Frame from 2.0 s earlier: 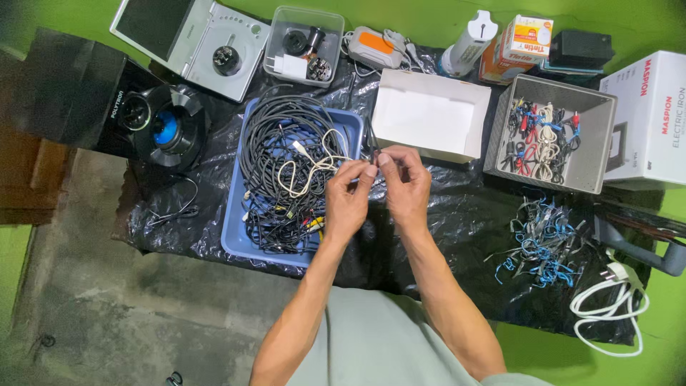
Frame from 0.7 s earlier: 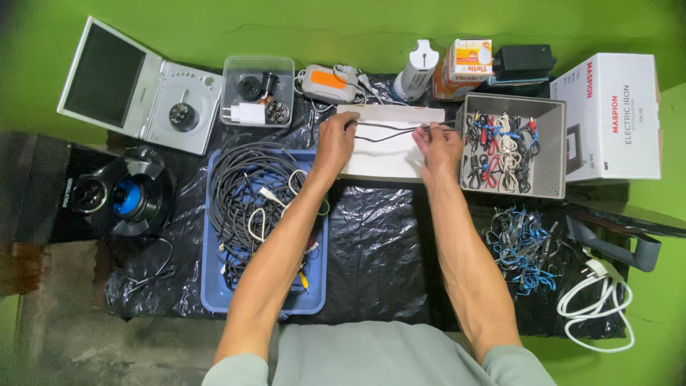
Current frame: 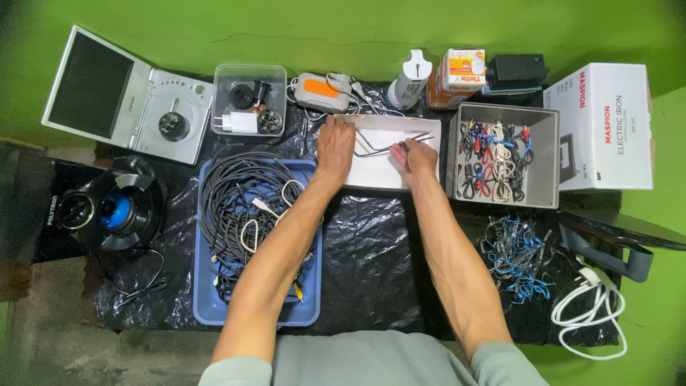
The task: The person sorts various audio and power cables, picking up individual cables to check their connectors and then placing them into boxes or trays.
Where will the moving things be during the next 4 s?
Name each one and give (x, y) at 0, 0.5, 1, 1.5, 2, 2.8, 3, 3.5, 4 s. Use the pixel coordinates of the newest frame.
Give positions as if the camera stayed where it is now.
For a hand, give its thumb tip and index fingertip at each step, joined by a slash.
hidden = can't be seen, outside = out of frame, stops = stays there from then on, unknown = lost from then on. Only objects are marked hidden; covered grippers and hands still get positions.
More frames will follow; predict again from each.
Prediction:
short thin black cable: (384, 149) (368, 149) stops
cream-white USB cable: (264, 218) (264, 218) (273, 214) (259, 223) (269, 223) (257, 235) (272, 233) (293, 227) (286, 226)
left hand: (346, 135)/(347, 129) (344, 154)/(352, 139) (239, 218)/(235, 209) (233, 238)/(229, 232) (218, 238)/(216, 237) (134, 256)/(145, 254) (149, 244)/(163, 241) (201, 232)/(211, 226) (241, 234)/(246, 228)
right hand: (408, 140)/(404, 142) (408, 141)/(407, 141) (305, 203)/(305, 195) (296, 209)/(299, 206) (322, 207)/(319, 197) (368, 183)/(365, 193) (405, 166)/(394, 176) (392, 175)/(394, 174) (334, 209)/(339, 208)

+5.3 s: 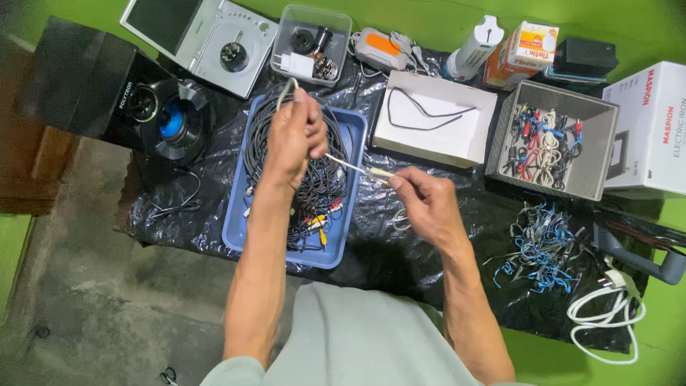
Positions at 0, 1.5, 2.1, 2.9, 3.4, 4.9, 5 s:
cream-white USB cable: (345, 164) (407, 189) (422, 191) (434, 182) (412, 202) (422, 196) (424, 190)
left hand: (296, 91)/(312, 120) (366, 129)/(391, 134) (343, 109)/(363, 118) (356, 123)/(375, 137) (400, 188)/(394, 185) (408, 194)/(420, 194) (409, 187)/(420, 188)
right hand: (394, 180)/(391, 184) (384, 154)/(383, 158) (413, 170)/(416, 176) (457, 165)/(448, 176) (409, 170)/(407, 177) (426, 180)/(428, 148) (433, 180)/(438, 141)

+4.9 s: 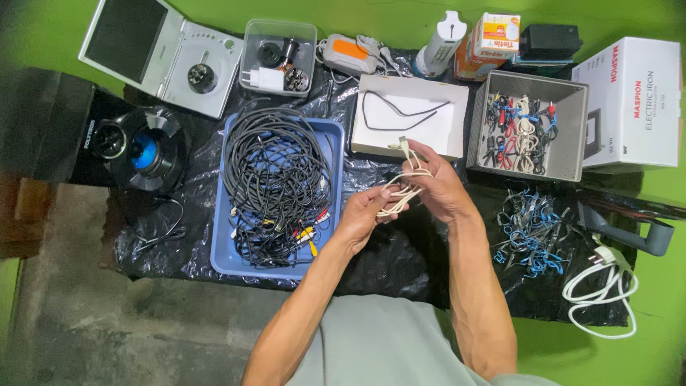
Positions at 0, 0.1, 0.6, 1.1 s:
cream-white USB cable: (403, 191) (405, 185) (406, 134) (399, 130)
left hand: (390, 191)/(402, 189) (389, 183)/(401, 182) (388, 120)/(391, 116) (383, 114)/(382, 107)
right hand: (404, 176)/(404, 142) (410, 175)/(413, 134) (426, 110)/(432, 105) (414, 111)/(421, 113)

